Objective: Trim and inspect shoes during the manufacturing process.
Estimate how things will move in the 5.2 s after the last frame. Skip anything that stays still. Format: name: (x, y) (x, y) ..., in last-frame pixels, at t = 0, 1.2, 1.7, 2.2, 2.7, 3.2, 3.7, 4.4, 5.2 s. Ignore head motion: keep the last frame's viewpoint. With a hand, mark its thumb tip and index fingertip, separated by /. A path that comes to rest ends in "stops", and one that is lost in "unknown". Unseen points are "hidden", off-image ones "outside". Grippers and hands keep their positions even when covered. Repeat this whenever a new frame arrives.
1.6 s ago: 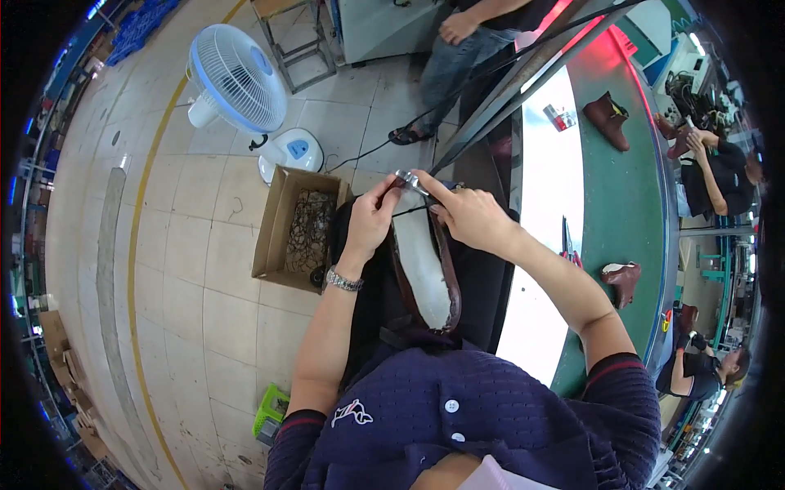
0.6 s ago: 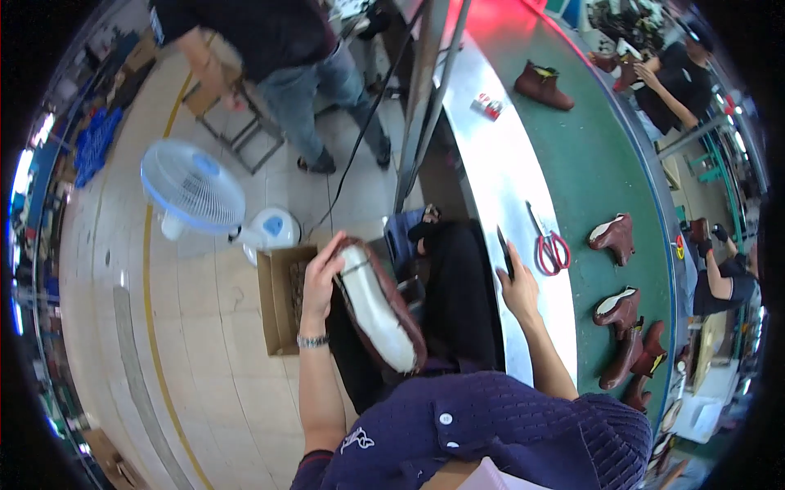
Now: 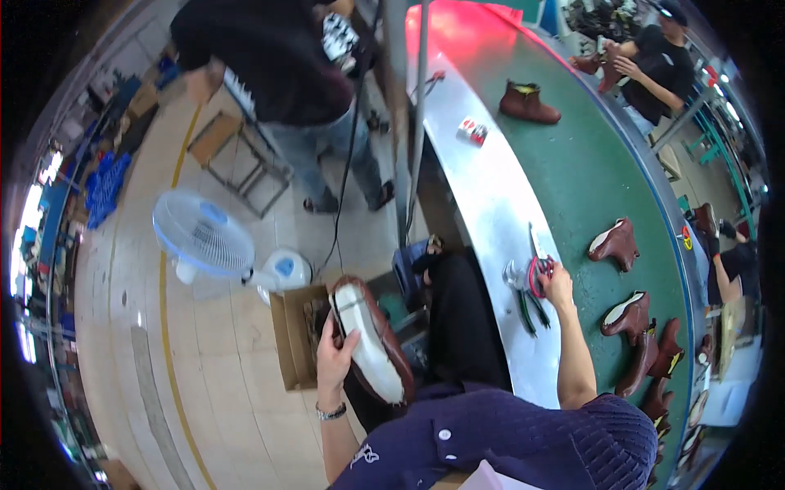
brown leather ankle boot: (370, 343) (367, 339) (387, 342) (357, 355) (357, 355) (402, 282) (385, 262) (399, 275) (387, 285)
green-handled lasting pliers: (525, 298) (525, 298) (525, 298) (525, 298) (525, 298) (513, 290) (492, 299) (452, 268) (417, 239)
red-handled scissors: (538, 265) (430, 329) (538, 255) (524, 241) (532, 249) stops
left hand: (357, 331)/(342, 307) (365, 331)/(329, 319) (377, 296)/(368, 293) (307, 327)/(300, 328) (317, 320)/(287, 305) (416, 265)/(411, 251) (379, 219)/(371, 230) (421, 288)/(391, 239) (419, 290)/(402, 256)
right hand: (541, 277)/(551, 263) (451, 324)/(463, 345) (544, 257)/(553, 245) (511, 237)/(515, 226) (507, 259)/(512, 244) (517, 305)/(524, 287) (486, 298)/(482, 285) (441, 270)/(425, 243) (431, 253)/(421, 213)

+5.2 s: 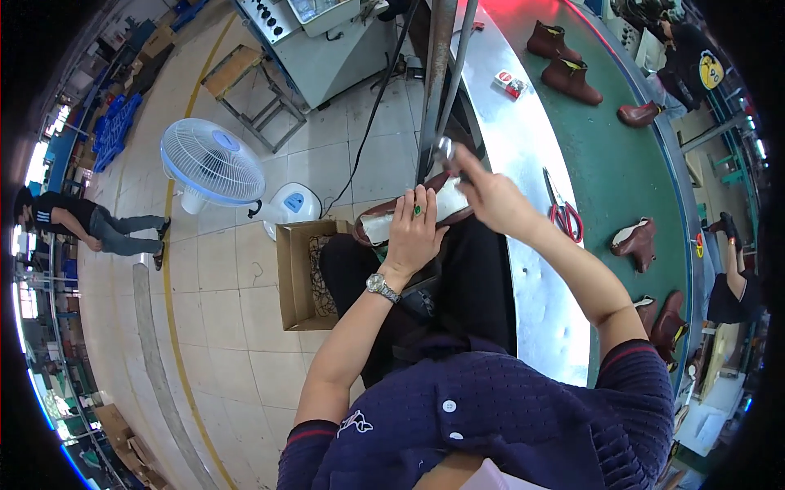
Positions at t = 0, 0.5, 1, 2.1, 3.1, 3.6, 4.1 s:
green-handled lasting pliers: (456, 164) (440, 176) (505, 197) (454, 169) (422, 198) (404, 191) (399, 208)
left hand: (442, 228)/(430, 189) (440, 231)/(426, 194) (448, 226)/(438, 170) (453, 225)/(432, 188) (408, 233)/(403, 200) (413, 234)/(400, 204) (391, 240)/(382, 202)
right hand: (463, 188)/(458, 145) (452, 205)/(440, 164) (492, 212)/(489, 173) (462, 200)/(453, 160) (437, 218)/(426, 174) (428, 218)/(413, 173) (422, 224)/(405, 181)

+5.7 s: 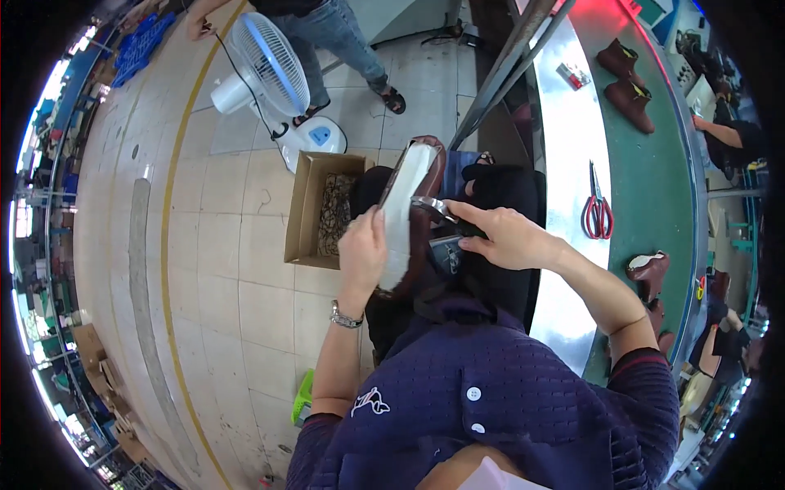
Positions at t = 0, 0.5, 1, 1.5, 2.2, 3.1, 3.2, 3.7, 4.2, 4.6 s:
brown leather ankle boot: (407, 218) (428, 219) (423, 227) (421, 223) (422, 226) (426, 223) (426, 225) (427, 218) (417, 219) (410, 214)
green-handled lasting pliers: (444, 213) (437, 236) (429, 221) (421, 171) (424, 196) (422, 219) (417, 219) (398, 272) (400, 272) (404, 269)
left hand: (383, 217)/(377, 210) (410, 240)/(406, 214) (410, 209)/(410, 190) (416, 199)/(407, 175) (404, 214)/(412, 194) (398, 231)/(418, 219) (402, 233)/(411, 216) (436, 281)/(441, 270) (424, 286)/(428, 278) (423, 287)/(422, 261)
right hand: (467, 241)/(449, 201) (455, 257)/(427, 217) (454, 240)/(412, 204) (437, 184)/(405, 149) (446, 215)/(417, 179) (444, 238)/(414, 202) (444, 236)/(409, 200) (443, 279)/(390, 246) (447, 284)/(396, 250) (439, 279)/(394, 247)

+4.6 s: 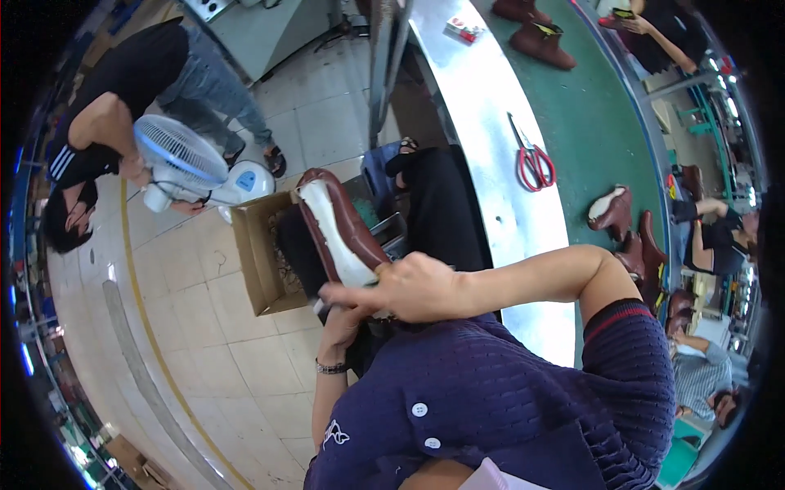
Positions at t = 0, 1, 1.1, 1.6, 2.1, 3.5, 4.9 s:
brown leather ankle boot: (341, 239) (362, 246) (364, 239) (393, 256) (406, 263) (406, 246) (364, 246)
green-handled lasting pliers: (343, 304) (450, 213) (478, 223) (458, 282) (461, 284) (535, 233) (553, 245)
left hand: (377, 305)/(370, 278) (360, 239)/(345, 216) (380, 263)/(343, 209) (391, 294)/(361, 224) (398, 237)/(397, 230) (399, 219)/(399, 224) (319, 222)/(333, 209)
right hand: (382, 299)/(325, 288) (449, 207)/(433, 206) (468, 215)/(457, 216) (444, 274)/(439, 294) (440, 276)/(456, 303) (535, 235)/(539, 221) (397, 254)/(388, 198)

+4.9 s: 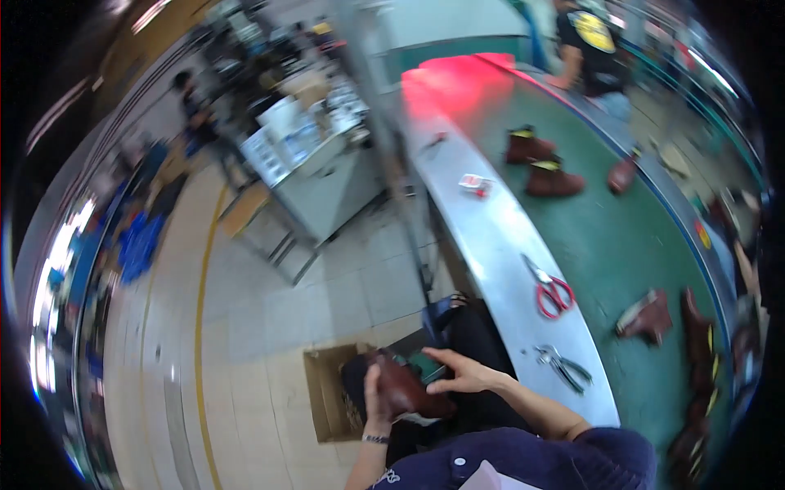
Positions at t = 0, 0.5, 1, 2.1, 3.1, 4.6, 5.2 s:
brown leather ankle boot: (407, 387) (481, 327) (590, 342) (581, 355) (632, 250) (605, 267) (605, 267)
brown leather ankle boot: (553, 181) (553, 181) (553, 181) (553, 181) (553, 181) (553, 181) (558, 213)
left hand: (372, 368)/(383, 360) (427, 297)/(426, 292) (489, 254)/(482, 239) (483, 251)/(477, 240) (436, 315)/(429, 303) (398, 354)/(391, 341) (394, 378)/(387, 365)
right hand: (431, 391)/(425, 350) (514, 374)/(513, 347) (585, 379)/(589, 376) (565, 397)/(583, 388) (611, 288)/(638, 277) (553, 212)/(560, 199) (569, 187)/(571, 192)

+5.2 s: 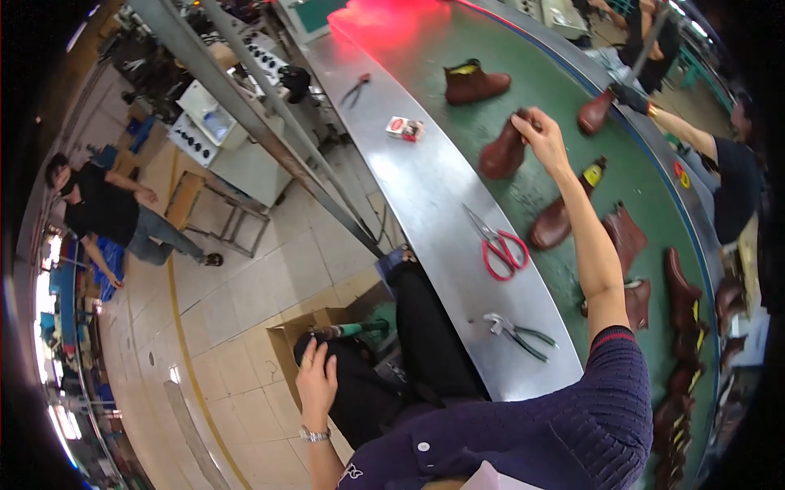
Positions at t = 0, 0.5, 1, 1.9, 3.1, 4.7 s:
green-handled lasting pliers: (519, 334) (519, 334) (507, 329) (329, 350) (311, 339) (385, 302)
brown leather ankle boot: (505, 149) (397, 320) (319, 362) (365, 357) (369, 357) (358, 356)
left hand: (332, 358)/(324, 344) (408, 381)/(370, 311) (310, 388)/(304, 372) (303, 333)/(301, 321) (295, 322)/(300, 308) (311, 340)/(298, 319)
right hand: (515, 120)/(518, 126) (367, 286)/(382, 299) (497, 321)/(507, 292) (358, 356)/(343, 311) (341, 340)/(322, 309) (407, 319)/(400, 279)

